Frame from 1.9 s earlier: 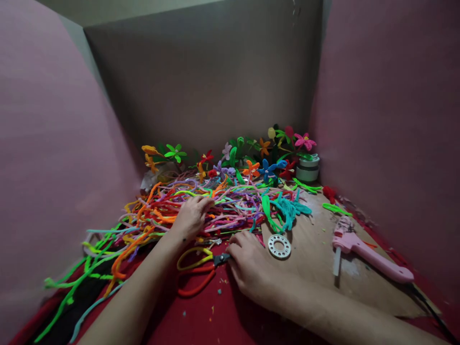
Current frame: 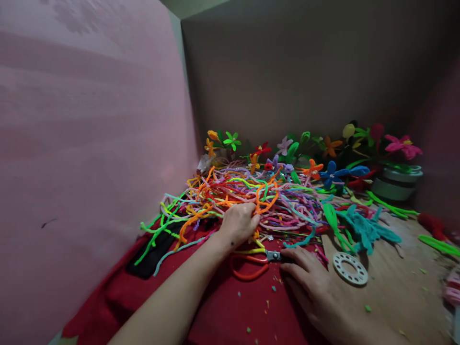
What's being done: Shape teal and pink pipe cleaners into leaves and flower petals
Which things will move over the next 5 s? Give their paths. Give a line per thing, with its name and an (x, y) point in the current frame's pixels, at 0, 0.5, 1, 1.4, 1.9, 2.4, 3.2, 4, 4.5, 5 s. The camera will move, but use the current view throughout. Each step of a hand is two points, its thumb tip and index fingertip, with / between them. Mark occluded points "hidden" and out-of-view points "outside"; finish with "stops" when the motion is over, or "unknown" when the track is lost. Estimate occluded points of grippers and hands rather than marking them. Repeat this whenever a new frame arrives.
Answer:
red pipe cleaner: hidden hidden hidden (244, 184) (250, 159) (270, 155) (246, 209) (232, 217) (185, 177) (222, 184)
left hand: (257, 213)/(255, 216) (262, 217)/(260, 200) (257, 214)/(251, 201) (245, 203)/(234, 180) (240, 204)/(231, 192) (232, 197)/(239, 183) (243, 187)/(244, 194) (221, 181)/(220, 186) (180, 169)/(180, 171) (232, 189)/(226, 180)
right hand: (291, 270)/(277, 270) (258, 215)/(247, 216) (234, 183)/(237, 185) (243, 185)/(246, 189) (281, 154)/(278, 158) (299, 185)/(295, 191) (268, 246)/(267, 259) (263, 259)/(269, 272) (271, 236)/(264, 237) (269, 211)/(268, 216)

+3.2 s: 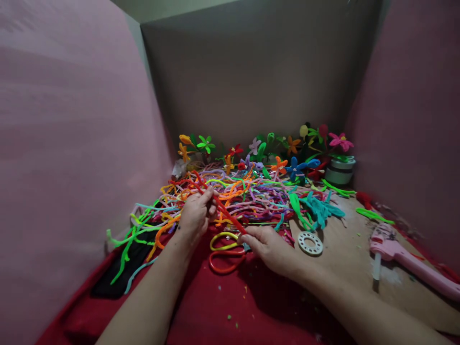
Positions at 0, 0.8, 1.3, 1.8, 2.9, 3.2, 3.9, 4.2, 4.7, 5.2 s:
red pipe cleaner: (222, 208) (209, 219) (157, 185) (197, 188) (191, 190) hidden hidden hidden hidden hidden
bunch of pink pipe cleaners: hidden hidden hidden hidden (232, 202) (292, 150) (219, 182) (219, 187) (234, 149) (260, 117)
left hand: (216, 187)/(217, 194) (195, 184)/(194, 189) (149, 176)/(149, 178) (206, 191)/(200, 182) (225, 217)/(226, 197) (225, 215)/(227, 197) (220, 220)/(223, 214) (219, 220)/(220, 212) (220, 221)/(222, 214) (221, 223)/(222, 217)
right hand: (241, 238)/(242, 250) (239, 251)/(245, 262) (244, 229)/(239, 231) (242, 207)/(243, 212) (236, 207)/(238, 213) (288, 159)/(284, 170) (222, 186)/(223, 188) (223, 193)/(223, 192) (229, 156)/(229, 155) (255, 122)/(254, 121)

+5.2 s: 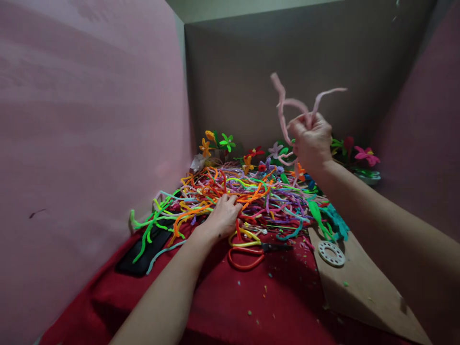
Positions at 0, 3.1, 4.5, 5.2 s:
bunch of pink pipe cleaners: (298, 120) hidden (294, 234) (296, 250)
left hand: (240, 219)/(241, 213) (239, 219)/(245, 207) (288, 229)/(287, 228) (274, 204)/(271, 208)

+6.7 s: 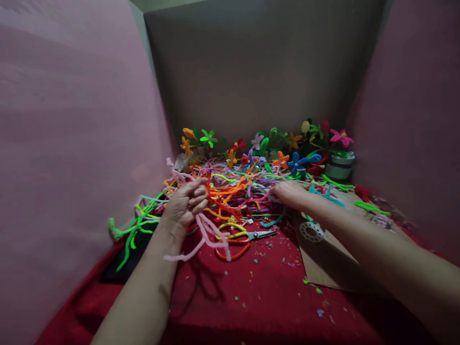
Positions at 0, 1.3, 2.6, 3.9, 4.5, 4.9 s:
bunch of pink pipe cleaners: (198, 215) (249, 226) (232, 218) (221, 268) (227, 272) (227, 272)
single pink pipe cleaner: hidden hidden hidden (296, 175) (247, 198) (258, 161)
left hand: (203, 183)/(207, 181) (242, 182)/(254, 186) (231, 196)/(235, 204) (248, 228)/(245, 232) (229, 174)/(231, 179) (221, 167)/(228, 170)
right hand: (276, 194)/(276, 199) (281, 212)/(273, 212) (275, 212)/(270, 216) (326, 176)/(322, 179) (274, 208)/(268, 208) (284, 193)/(277, 191)

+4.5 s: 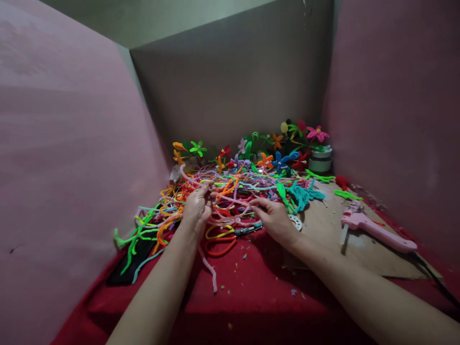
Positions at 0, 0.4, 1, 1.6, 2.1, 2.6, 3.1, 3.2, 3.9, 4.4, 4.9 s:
single pink pipe cleaner: (229, 199) (231, 166) (228, 186) (225, 197) (221, 206) (229, 189) (227, 193) stops
left hand: (212, 180)/(213, 184) (202, 175)/(207, 177) (235, 186)/(237, 187) (234, 193)/(237, 202) (216, 185)/(219, 189) (216, 189)/(225, 187) (235, 201)/(238, 202) (235, 201)/(237, 201) (234, 197)/(234, 205) (234, 197)/(236, 202) (236, 198)/(234, 206)
right hand: (251, 206)/(248, 206) (255, 191)/(251, 190) (241, 195)/(240, 195) (232, 210)/(231, 220) (228, 219)/(232, 230) (237, 204)/(236, 212) (237, 207)/(234, 213) (238, 208)/(234, 212) stops

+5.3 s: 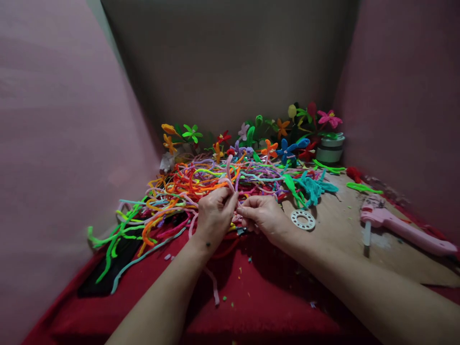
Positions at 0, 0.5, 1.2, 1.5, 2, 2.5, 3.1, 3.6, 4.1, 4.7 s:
single pink pipe cleaner: (230, 184) (226, 189) (248, 186) (253, 181) (252, 180) (252, 183) (242, 187) (243, 184) (236, 189) (233, 190)
left hand: (238, 194)/(236, 204) (238, 189)/(232, 198) (243, 194)/(239, 199) (251, 204)/(249, 212) (248, 203)/(246, 211) (253, 209)/(250, 214) (245, 198)/(241, 197) (244, 203)/(245, 203) (241, 202)/(244, 210) (238, 202)/(243, 208)
right hand: (235, 208)/(242, 217) (235, 210)/(238, 218) (242, 195)/(244, 198) (245, 193)/(247, 196) (244, 195)/(245, 195) (246, 195)/(251, 197) (240, 201)/(245, 207) (239, 207)/(247, 213) (244, 213)/(248, 214) (245, 212)/(248, 215)

